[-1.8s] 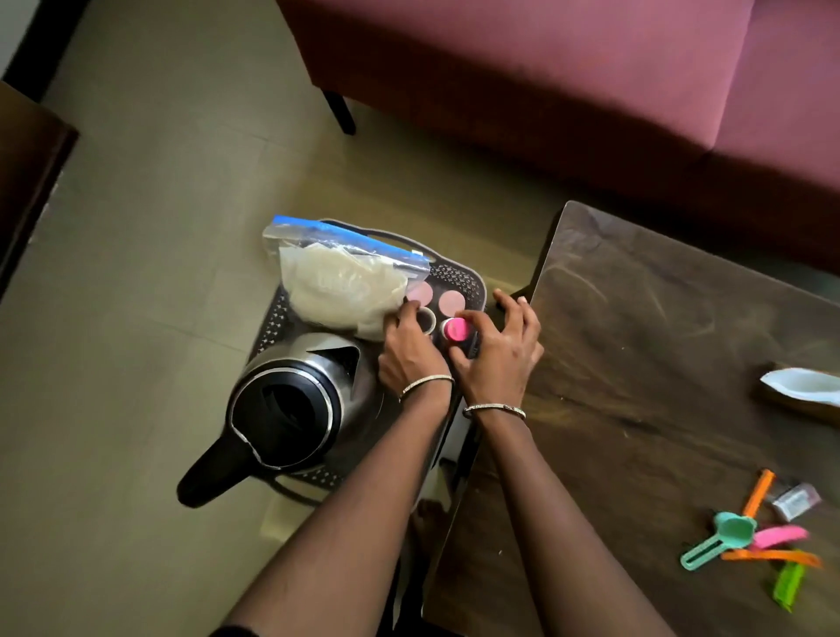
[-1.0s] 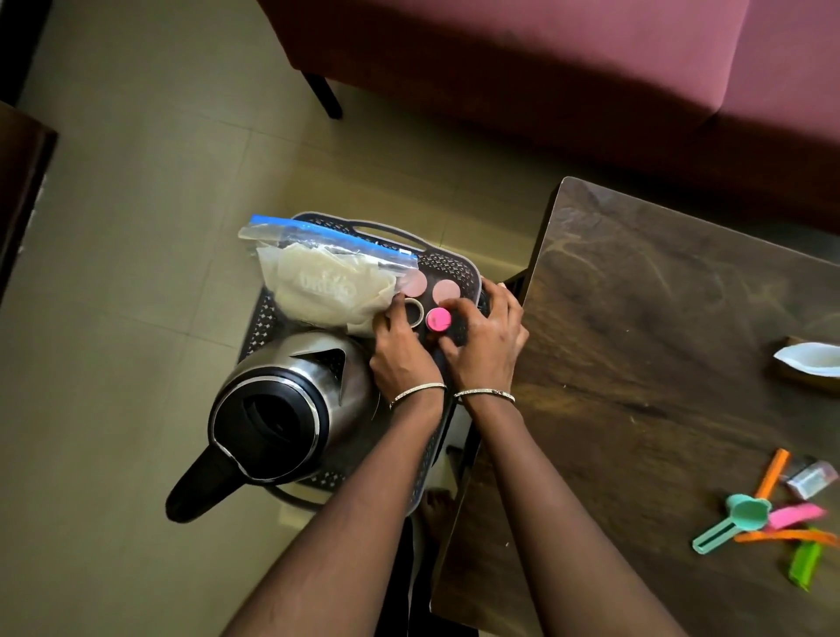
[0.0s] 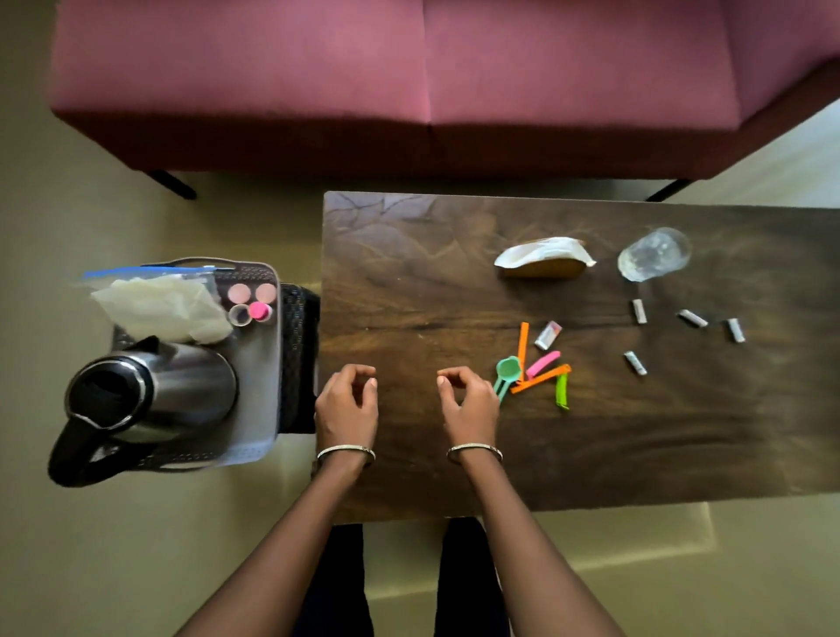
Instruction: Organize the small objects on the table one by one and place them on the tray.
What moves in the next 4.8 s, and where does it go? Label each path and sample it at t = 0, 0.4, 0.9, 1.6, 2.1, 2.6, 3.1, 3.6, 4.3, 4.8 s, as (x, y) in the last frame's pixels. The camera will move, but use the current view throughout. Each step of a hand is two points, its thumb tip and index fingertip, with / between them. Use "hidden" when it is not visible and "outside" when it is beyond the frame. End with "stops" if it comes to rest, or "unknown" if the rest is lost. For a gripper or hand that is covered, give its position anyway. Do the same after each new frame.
pink bag clip: (542, 364) (542, 364) (542, 364) (542, 370) (444, 379) (279, 382) (252, 349) stops
green bag clip: (562, 390) (562, 390) (562, 390) (583, 380) (506, 377) (318, 383) (264, 341) (260, 336) (264, 340) (266, 341)
left hand: (369, 382)/(373, 375) (487, 404)/(490, 397) (545, 368)/(537, 361) (545, 373)/(538, 373) (465, 392)/(449, 382) (285, 392)/(283, 390) (252, 363)/(252, 354) (253, 355)/(252, 349) (251, 354)/(249, 348) (258, 376)/(261, 364)
right hand: (443, 380)/(438, 379) (572, 395)/(568, 394) (561, 389)/(573, 388) (577, 383)/(587, 385) (501, 383)/(505, 379) (311, 392)/(318, 382) (257, 342)/(265, 344) (260, 336)/(273, 338) (259, 348)/(260, 337) (316, 358)/(308, 353)

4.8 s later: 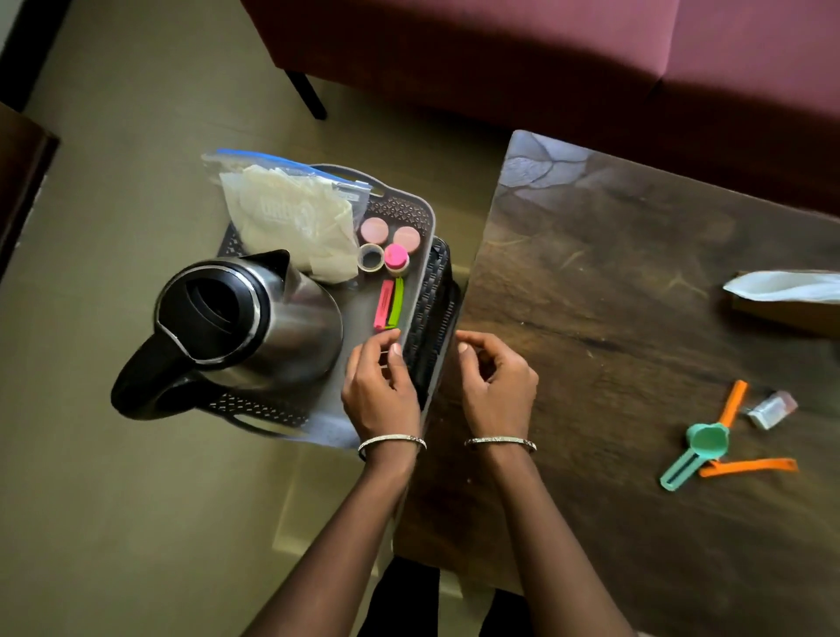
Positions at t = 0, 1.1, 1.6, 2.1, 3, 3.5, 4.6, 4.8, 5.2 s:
eraser in pink and white sleeve: (772, 410) (772, 410) (772, 410) (799, 418) (518, 390) (370, 316) (370, 296) stops
white battery with gold tip: outside outside outside outside (626, 412) (505, 352) (470, 328) (438, 324) (361, 329)
left hand: (390, 347)/(396, 331) (775, 423)/(771, 422) (806, 426)/(784, 400) (828, 424)/(813, 417) (536, 412)/(530, 393) (381, 330)/(363, 310) (358, 323)/(368, 296) (359, 357)/(367, 337) (324, 386)/(334, 368)
right hand: (466, 345)/(457, 335) outside outside outside (621, 416)/(632, 397) (496, 357)/(504, 339) (459, 329)/(471, 314) (429, 325)/(438, 318) (357, 331)/(359, 324)

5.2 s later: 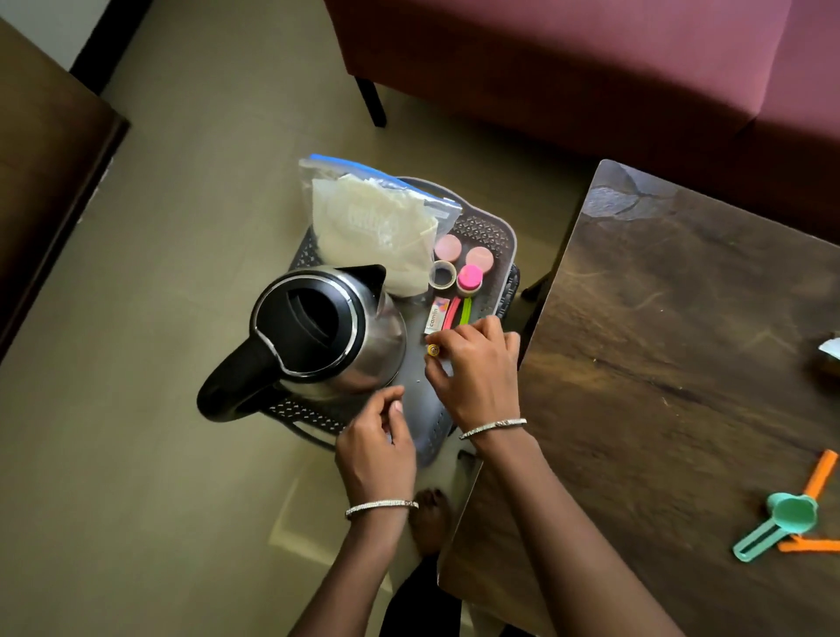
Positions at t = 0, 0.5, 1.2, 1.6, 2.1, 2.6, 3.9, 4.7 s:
white battery with gold tip: outside outside outside outside outside outside outside (737, 480)
white battery with gold tip: outside outside outside outside outside outside outside (839, 504)
left hand: (394, 405)/(405, 388) (393, 409)/(403, 391) (395, 407)/(404, 391) (414, 412)/(421, 398) (607, 460)/(619, 446) outside outside (775, 512)/(770, 499)
right hand: (431, 352)/(432, 344) (428, 346)/(434, 350) (427, 344)/(430, 346) (457, 362)/(465, 336) (735, 499)/(740, 486) outside outside outside

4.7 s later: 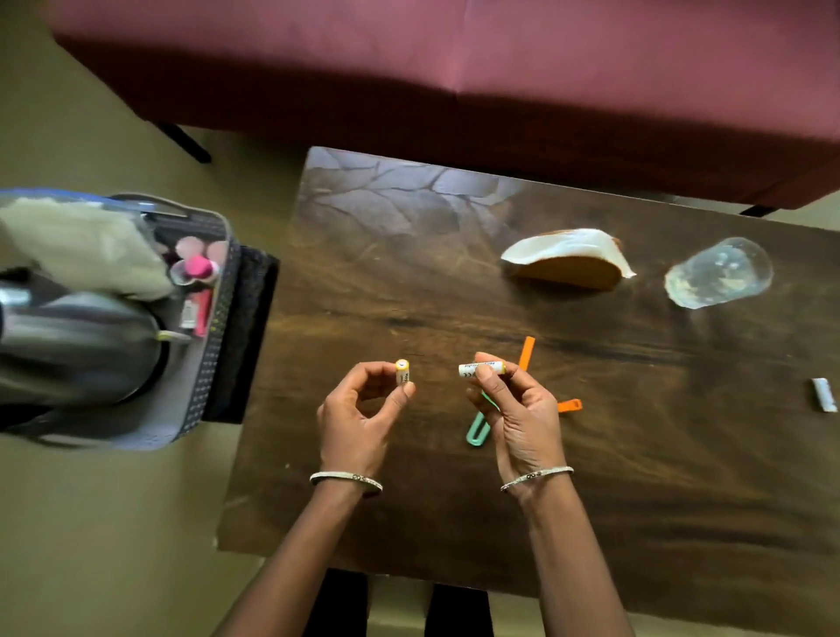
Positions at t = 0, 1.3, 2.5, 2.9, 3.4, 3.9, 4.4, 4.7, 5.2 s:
white battery with gold tip: (402, 372) (181, 359) (177, 348) stops
white battery with gold tip: (482, 369) (192, 330) (186, 338) stops
left hand: (411, 386)/(400, 375) (164, 357)/(164, 348) (171, 351)/(157, 337) (169, 353)/(149, 334) (156, 366)/(156, 359) (354, 413)/(361, 394) (724, 454)/(742, 443) (837, 446)/outside outside
right hand: (480, 371)/(477, 364) (178, 328)/(176, 317) (179, 334)/(175, 327) (177, 340)/(170, 324) (216, 327)/(215, 323) (412, 386)/(409, 384) (797, 454)/(794, 452) outside outside

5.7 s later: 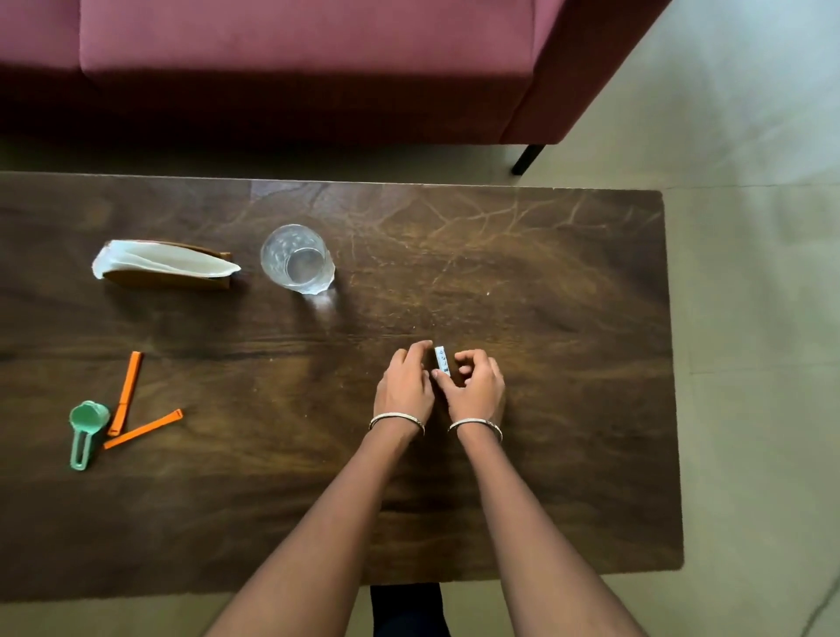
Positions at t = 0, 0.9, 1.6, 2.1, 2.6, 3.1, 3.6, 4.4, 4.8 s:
white battery with gold tip: (442, 360) (351, 436) outside outside outside outside outside outside outside
left hand: (421, 371)/(428, 343) (335, 456)/(337, 426) outside outside outside outside outside outside outside
right hand: (435, 373)/(453, 362) (352, 452)/(359, 437) outside outside outside outside outside outside outside

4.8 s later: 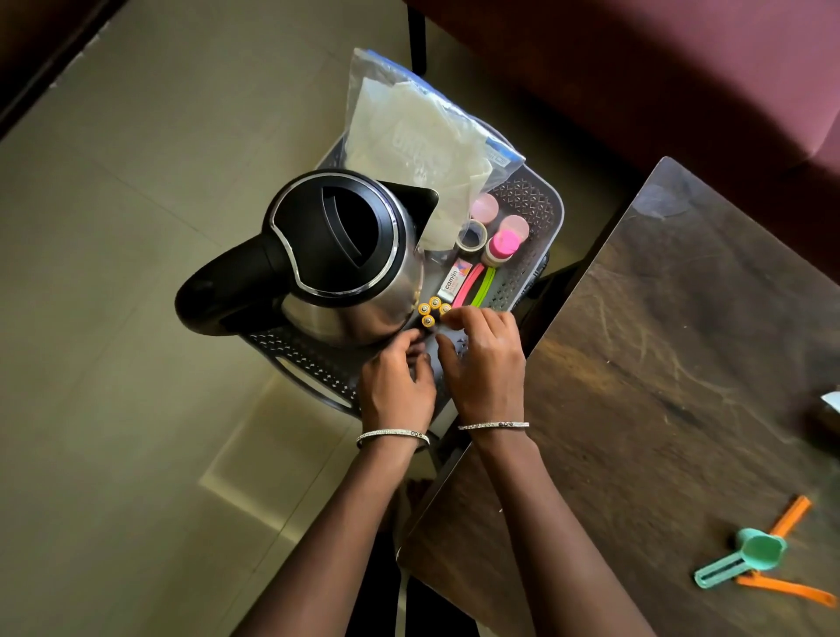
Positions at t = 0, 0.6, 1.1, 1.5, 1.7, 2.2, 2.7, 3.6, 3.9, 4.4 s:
mint green measuring scoop: (747, 558) (747, 558) (747, 558) (747, 558) (747, 558) (747, 558) (748, 555) (720, 537) (657, 514) (447, 392)
orange bag clip: (786, 587) (786, 587) (786, 587) (786, 587) (786, 587) (786, 587) (779, 588) (829, 539) (741, 506) (516, 395)
left hand: (421, 357)/(421, 328) (421, 358)/(423, 327) (426, 369)/(438, 349) (565, 450)/(585, 435) (663, 520)/(684, 511) (767, 606)/(745, 567) (748, 569)/(734, 559) (725, 552)/(717, 553) (657, 530)/(653, 534) (442, 403)/(430, 408)
right hand: (445, 341)/(449, 324) (452, 340)/(454, 301) (505, 379)/(503, 360) (642, 484)/(644, 466) (726, 565)/(731, 551) outside (807, 595)/(805, 580) (807, 552)/(810, 559) (729, 529)/(726, 530) (502, 425)/(504, 427)

